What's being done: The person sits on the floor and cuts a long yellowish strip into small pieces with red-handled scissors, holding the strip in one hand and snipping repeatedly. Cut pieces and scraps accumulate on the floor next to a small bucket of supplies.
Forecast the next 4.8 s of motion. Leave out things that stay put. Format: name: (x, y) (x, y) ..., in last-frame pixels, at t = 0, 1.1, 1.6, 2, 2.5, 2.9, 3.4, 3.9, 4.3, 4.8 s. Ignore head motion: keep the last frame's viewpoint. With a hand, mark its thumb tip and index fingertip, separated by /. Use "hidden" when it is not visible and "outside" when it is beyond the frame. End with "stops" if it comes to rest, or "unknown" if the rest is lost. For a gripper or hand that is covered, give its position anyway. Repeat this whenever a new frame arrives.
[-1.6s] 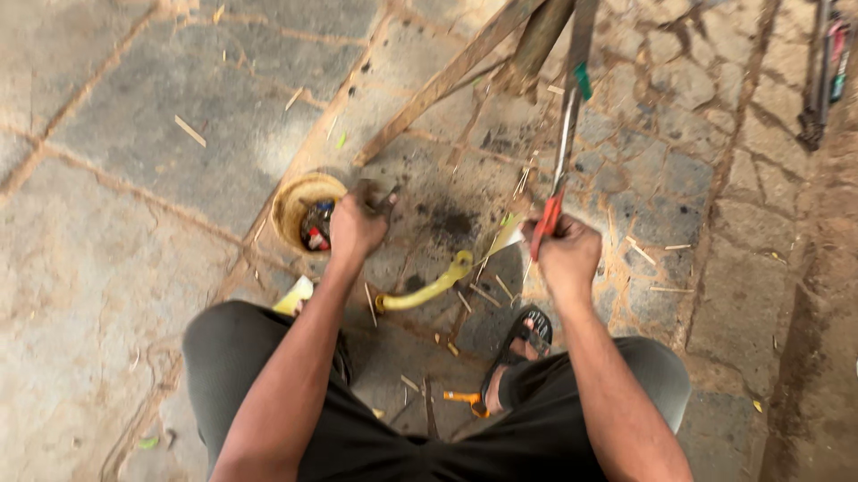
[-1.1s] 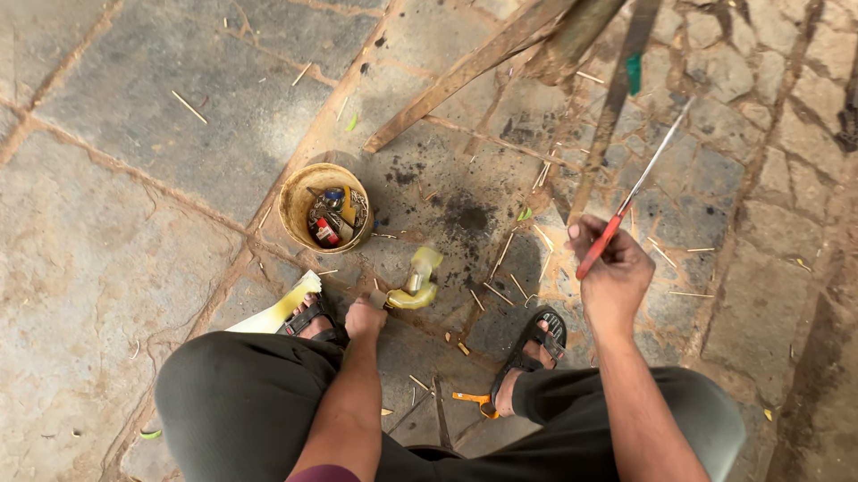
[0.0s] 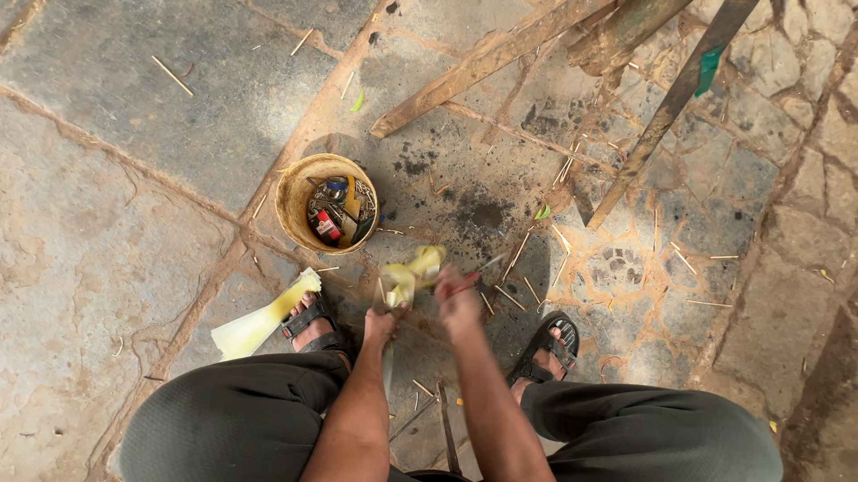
red-handled scissors: (469, 276) (748, 223) (608, 264) (505, 298) (462, 279) (510, 211) (541, 268) (611, 248) (576, 255) (577, 269)
long coiled yellowish strip: (413, 272) (529, 264) (478, 324) (450, 345) (448, 340) (456, 349) (469, 303) (482, 359) (456, 371) (462, 367)
left hand: (413, 297)/(407, 302) (380, 285)/(386, 289) (383, 280)/(395, 290) (386, 293)/(387, 303) (393, 287)/(390, 300) (406, 242)/(384, 265) (503, 236)/(492, 202) (521, 296)/(530, 303) (522, 294)/(526, 309) (498, 258)/(504, 273)
right hand: (458, 248)/(457, 253) (712, 202)/(702, 187) (598, 244)/(584, 244) (490, 288)/(497, 284) (469, 279)/(471, 265) (485, 227)/(494, 219) (514, 284)/(519, 276) (553, 289)/(559, 276) (542, 287)/(543, 271) (518, 313)/(522, 287)

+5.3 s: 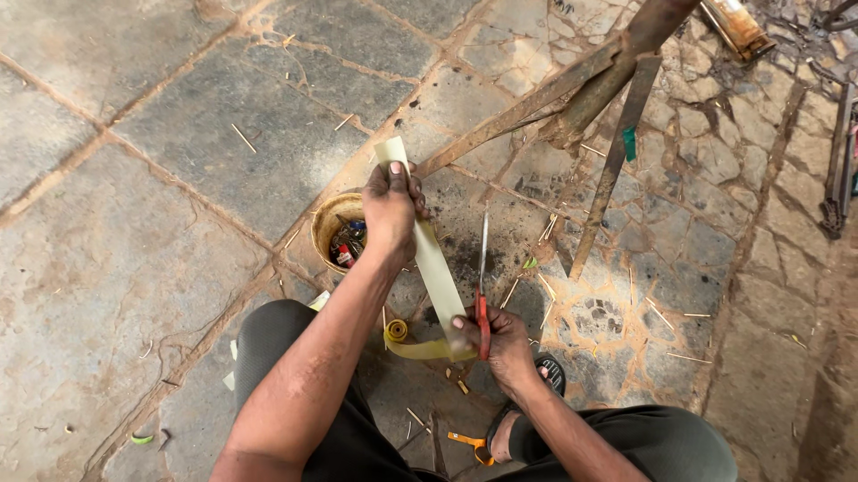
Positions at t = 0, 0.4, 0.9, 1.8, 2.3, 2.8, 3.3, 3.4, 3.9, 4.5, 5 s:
red-handled scissors: (481, 292) (497, 299) (498, 310) (480, 327) (481, 326) (483, 325) (483, 323) (484, 324) (497, 323) (550, 280) (617, 284)
long coiled yellowish strip: (449, 315) (453, 338) (451, 342) (425, 303) (427, 303) (426, 305) (425, 307) (426, 309) (426, 320) (445, 319) (515, 319)
short yellowish strip piece: hidden hidden hidden hidden hidden hidden hidden hidden hidden (257, 228) (273, 344)
left hand: (400, 167)/(415, 172) (467, 304)/(470, 270) (464, 331)/(463, 330) (445, 262)/(468, 252) (447, 265)/(470, 251) (449, 269)/(473, 254) (453, 270)/(477, 257) (455, 272)/(479, 258) (461, 287)/(483, 276) (288, 287)/(295, 269) (314, 316)/(313, 311)
right hand: (458, 324)/(457, 319) (485, 324)/(486, 319) (497, 334)/(502, 318) (479, 368)/(480, 375) (478, 366)/(481, 372) (485, 363)/(486, 374) (481, 363)/(484, 368) (480, 361)/(482, 368) (504, 346)/(493, 359) (521, 321)/(526, 309) (574, 300)/(583, 303)

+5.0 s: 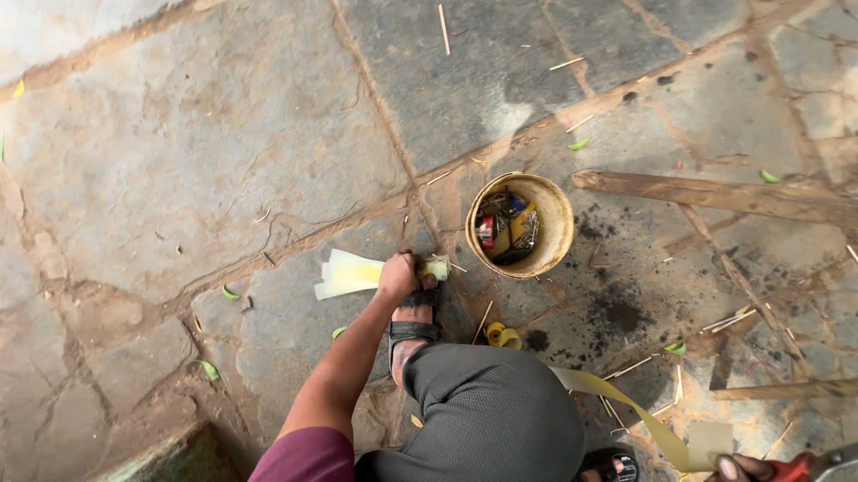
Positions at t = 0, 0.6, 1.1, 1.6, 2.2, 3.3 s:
red-handled scissors: (796, 467) (800, 459) outside (791, 455) (638, 399) (695, 462)
long coiled yellowish strip: (623, 399) (625, 451) (610, 476) (571, 452) (588, 417) (604, 456)
left hand: (418, 267)/(419, 260) (717, 464)/(742, 450) (718, 481)/outside (716, 458)/(669, 458) (660, 294)/(666, 311) (608, 429)/(609, 429)
right hand: (718, 438)/(727, 447) (704, 455)/(713, 438) (730, 479)/(740, 462) (727, 458)/(738, 445) (592, 413)/(592, 405) outside/(685, 481)

